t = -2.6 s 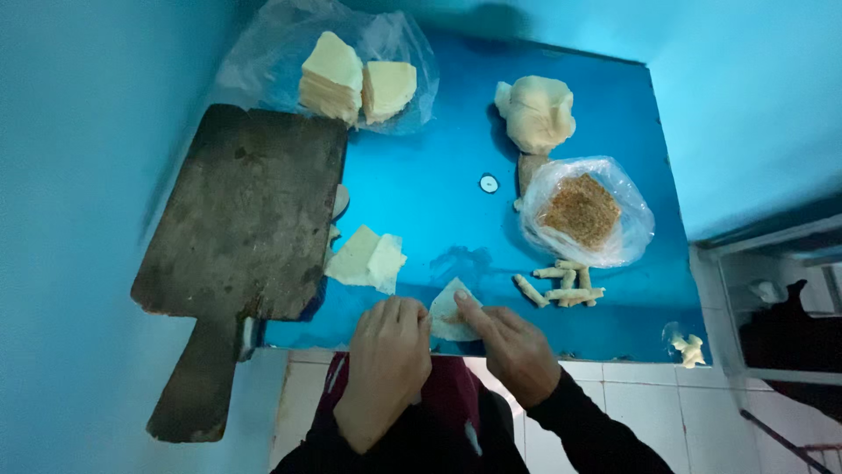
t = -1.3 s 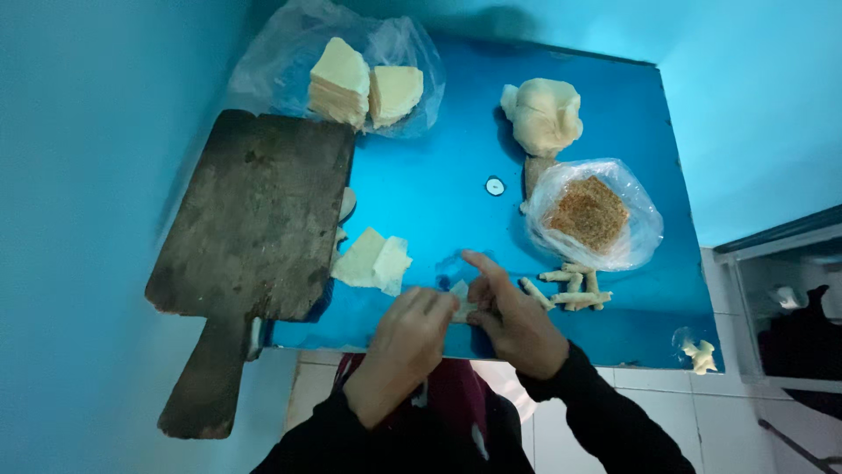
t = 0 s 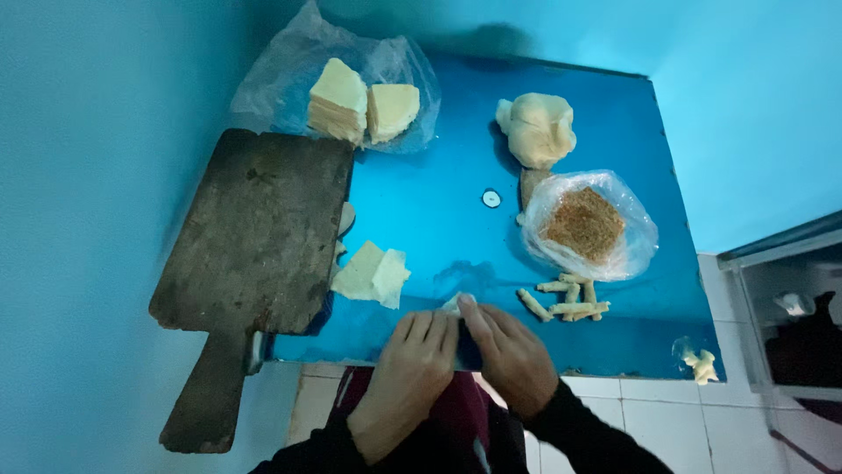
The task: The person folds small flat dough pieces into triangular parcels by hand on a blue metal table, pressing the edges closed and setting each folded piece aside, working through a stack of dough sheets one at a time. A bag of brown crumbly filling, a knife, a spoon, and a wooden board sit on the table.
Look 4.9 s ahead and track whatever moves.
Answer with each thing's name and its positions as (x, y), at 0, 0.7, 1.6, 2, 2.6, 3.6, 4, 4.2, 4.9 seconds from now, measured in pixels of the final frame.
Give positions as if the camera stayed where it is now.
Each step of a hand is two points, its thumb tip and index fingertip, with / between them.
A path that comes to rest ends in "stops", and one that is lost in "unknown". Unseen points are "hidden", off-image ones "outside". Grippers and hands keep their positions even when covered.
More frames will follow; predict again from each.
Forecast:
thin dough sheet: (457, 308) (457, 312) (549, 278) stops
thin dough sheet: (389, 276) (389, 276) (393, 266) (427, 293) (460, 309) (464, 319) (452, 310) (453, 313) (463, 311)
left hand: (440, 354)/(446, 319) (457, 357)/(448, 312) (373, 315)/(366, 272) (418, 303)/(405, 262) (452, 307)/(451, 300) (457, 304)/(456, 302) (420, 302)/(459, 303) (440, 306)/(464, 308) (440, 327)/(438, 294)
right hand: (482, 330)/(466, 294) (485, 342)/(471, 301) (393, 293)/(399, 231) (441, 275)/(450, 221) (482, 298)/(508, 243) (482, 316)/(503, 262) (475, 325)/(503, 253) (490, 311)/(523, 236) (511, 312)/(527, 259)

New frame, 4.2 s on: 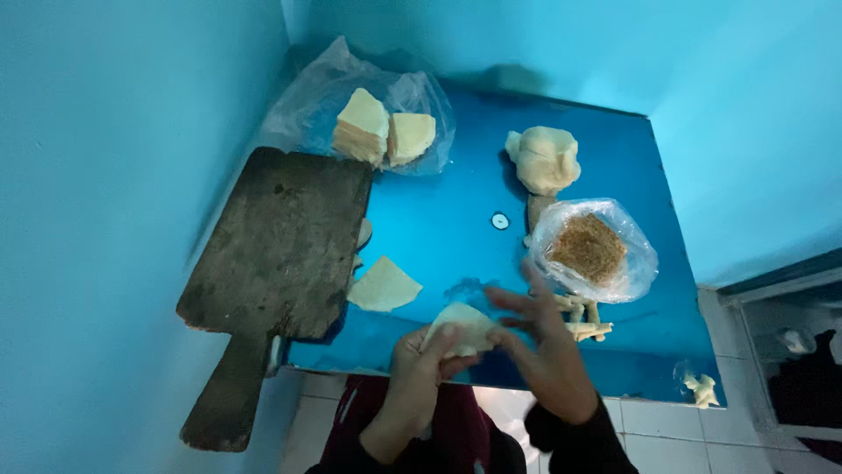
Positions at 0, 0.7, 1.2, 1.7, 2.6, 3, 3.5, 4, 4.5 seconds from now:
left hand: (447, 324)/(470, 328) (445, 346)/(445, 313) (449, 379)/(445, 347) (447, 381)/(442, 356) (461, 377)/(459, 353) (460, 376)/(458, 352) (455, 377)/(455, 353) stops
right hand: (496, 331)/(529, 259) (516, 333)/(533, 281) (539, 354)/(517, 322) (676, 444)/(684, 389) (486, 328)/(463, 302) (500, 311)/(486, 286) (530, 301)/(515, 279) (486, 338)/(460, 311) (602, 271)/(595, 244)

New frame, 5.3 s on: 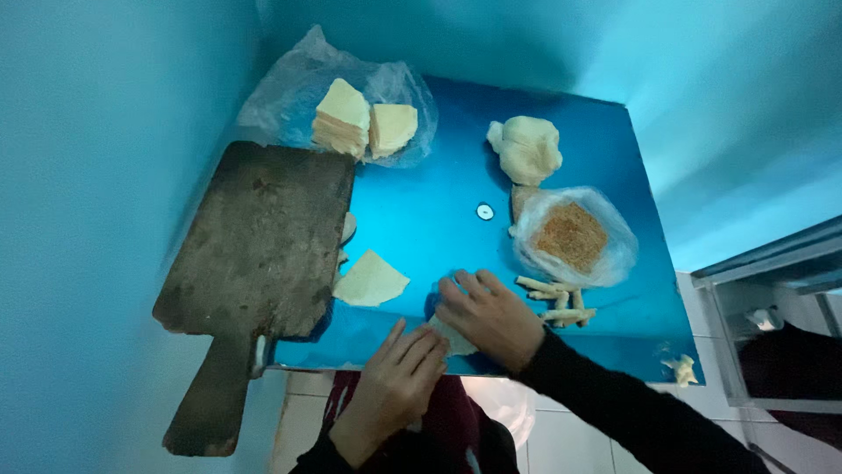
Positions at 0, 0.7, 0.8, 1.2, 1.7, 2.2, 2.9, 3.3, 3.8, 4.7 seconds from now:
thin dough sheet: (454, 337) (452, 328) (452, 328) (456, 327) (454, 328) (449, 330) (455, 328) (456, 322) (450, 315) (448, 315)
left hand: (443, 368)/(443, 346) (434, 368)/(436, 345) (435, 366)/(436, 344) (438, 362)/(436, 341) (432, 340)/(416, 327) (431, 340)/(417, 337) (441, 360)/(444, 332) (437, 348)/(440, 342) (432, 338)/(439, 322) (429, 336)/(432, 330)
right hand: (457, 317)/(449, 304) (550, 241)/(560, 215) (534, 243)/(552, 216) (549, 238)/(561, 218) (547, 247)/(563, 224) (476, 338)/(466, 306) (483, 340)/(491, 290) (472, 363)/(471, 302) (463, 336)/(456, 285) (465, 342)/(460, 301)

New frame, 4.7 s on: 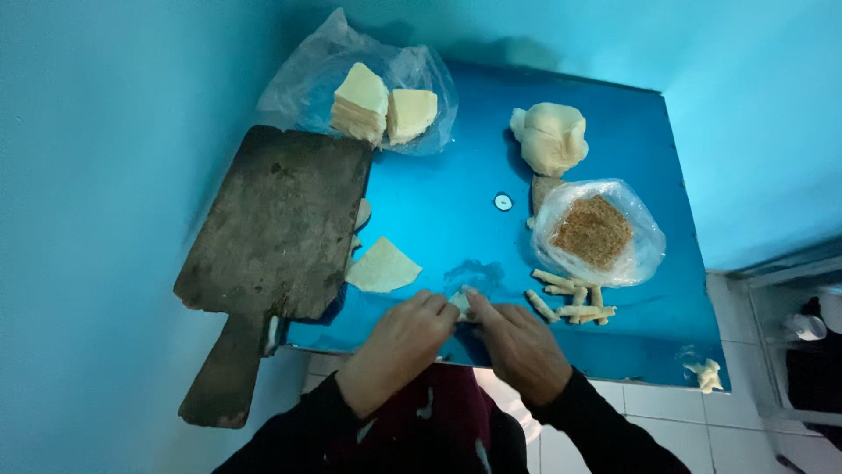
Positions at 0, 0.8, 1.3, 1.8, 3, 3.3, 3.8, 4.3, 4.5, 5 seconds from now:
wooden cutting board: (276, 224) (276, 224) (276, 224) (276, 224) (263, 145) (377, 142) (537, 25) (532, 34) (529, 31) (540, 27)
thin dough sheet: (462, 305) (462, 301) (463, 280) (568, 301) hidden hidden hidden hidden hidden hidden
thin dough sheet: (383, 267) (383, 267) (383, 267) (408, 270) (391, 274) stops
left hand: (442, 325)/(445, 320) (446, 327)/(445, 303) (466, 315)/(451, 263) (404, 281)/(401, 247) (261, 215)/(217, 172) (408, 176)/(353, 156) (340, 204)/(314, 157) (181, 298)/(187, 282) (218, 303)/(204, 276) (231, 308)/(214, 276)
right hand: (478, 333)/(474, 292) (483, 324)/(476, 288) (500, 319)/(479, 266) (585, 304)/(595, 253) (420, 357)/(483, 282) (504, 257)/(484, 221) (657, 54)/outside (609, 62)/outside (615, 60)/outside (634, 59)/outside

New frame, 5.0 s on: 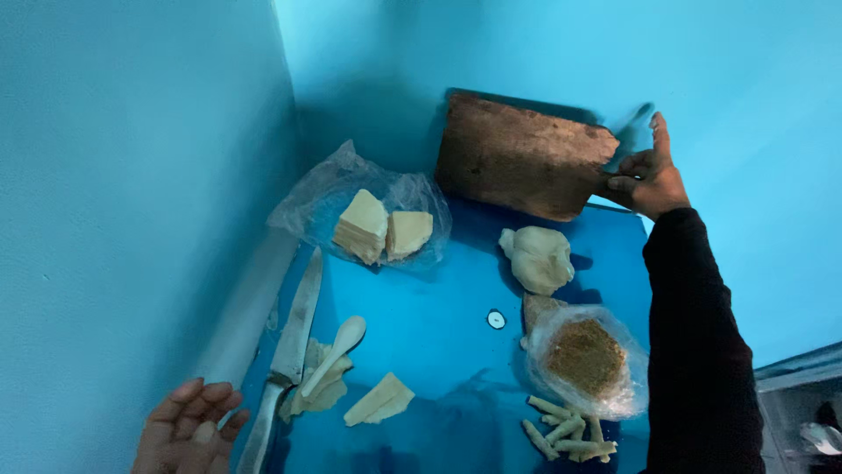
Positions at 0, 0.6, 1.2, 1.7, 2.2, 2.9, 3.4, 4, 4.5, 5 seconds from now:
wooden cutting board: (522, 155) (517, 157) (517, 172) stops
thin dough sheet: (382, 400) (382, 400) (372, 404) (421, 401) (516, 362) (473, 437) (472, 437) (466, 434) (467, 433) (456, 430)
thin dough sheet: hidden hidden hidden (402, 373) (378, 395) (370, 395) stops
left hand: (207, 423)/(194, 386) (275, 425)/(268, 393) (367, 406)/(360, 386) (407, 378)/(412, 370) (366, 377)/(358, 351) outside/(455, 460) outside/(458, 464) outside/(450, 461) outside/(438, 456) (439, 443)/(423, 443)
right hand: (607, 183)/(659, 103) (644, 177)/(694, 120) (401, 401)/(375, 345) (441, 377)/(440, 328) (523, 371)/(529, 326) (506, 423)/(459, 397) (494, 415)/(475, 386) (574, 352)/(582, 319) (565, 335)/(583, 303) (461, 439)/(469, 394)

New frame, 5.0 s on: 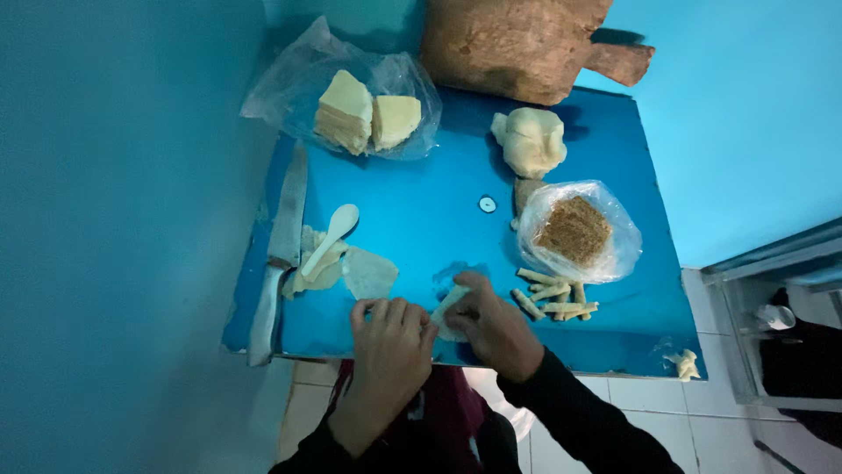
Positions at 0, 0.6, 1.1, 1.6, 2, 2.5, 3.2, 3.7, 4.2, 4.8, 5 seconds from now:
thin dough sheet: (450, 313) (465, 314) (461, 311) (458, 299) (459, 300) (459, 298) (459, 283) (503, 281) (545, 278) stops
thin dough sheet: (370, 274) (370, 274) (370, 274) (370, 274) (370, 274) (370, 274) (370, 274) (378, 275) (440, 299) (450, 321) (452, 319)
left hand: (434, 323)/(420, 323) (445, 328)/(437, 328) (450, 338)/(456, 329) (445, 316)/(453, 305) (438, 311)/(446, 308) (436, 305)/(439, 306) (457, 308)/(439, 258) (382, 290)/(377, 289) (432, 350)/(441, 322) (456, 377)/(461, 345) (457, 379)/(461, 345)
right hand: (455, 321)/(461, 283) (504, 324)/(506, 271) (493, 333)/(483, 279) (470, 313)/(467, 255) (472, 311)/(475, 264) (477, 310)/(467, 270) (490, 301)/(475, 254) (511, 289)/(524, 243) (514, 307)/(481, 274) (484, 309)/(443, 293) (479, 304)/(451, 277)

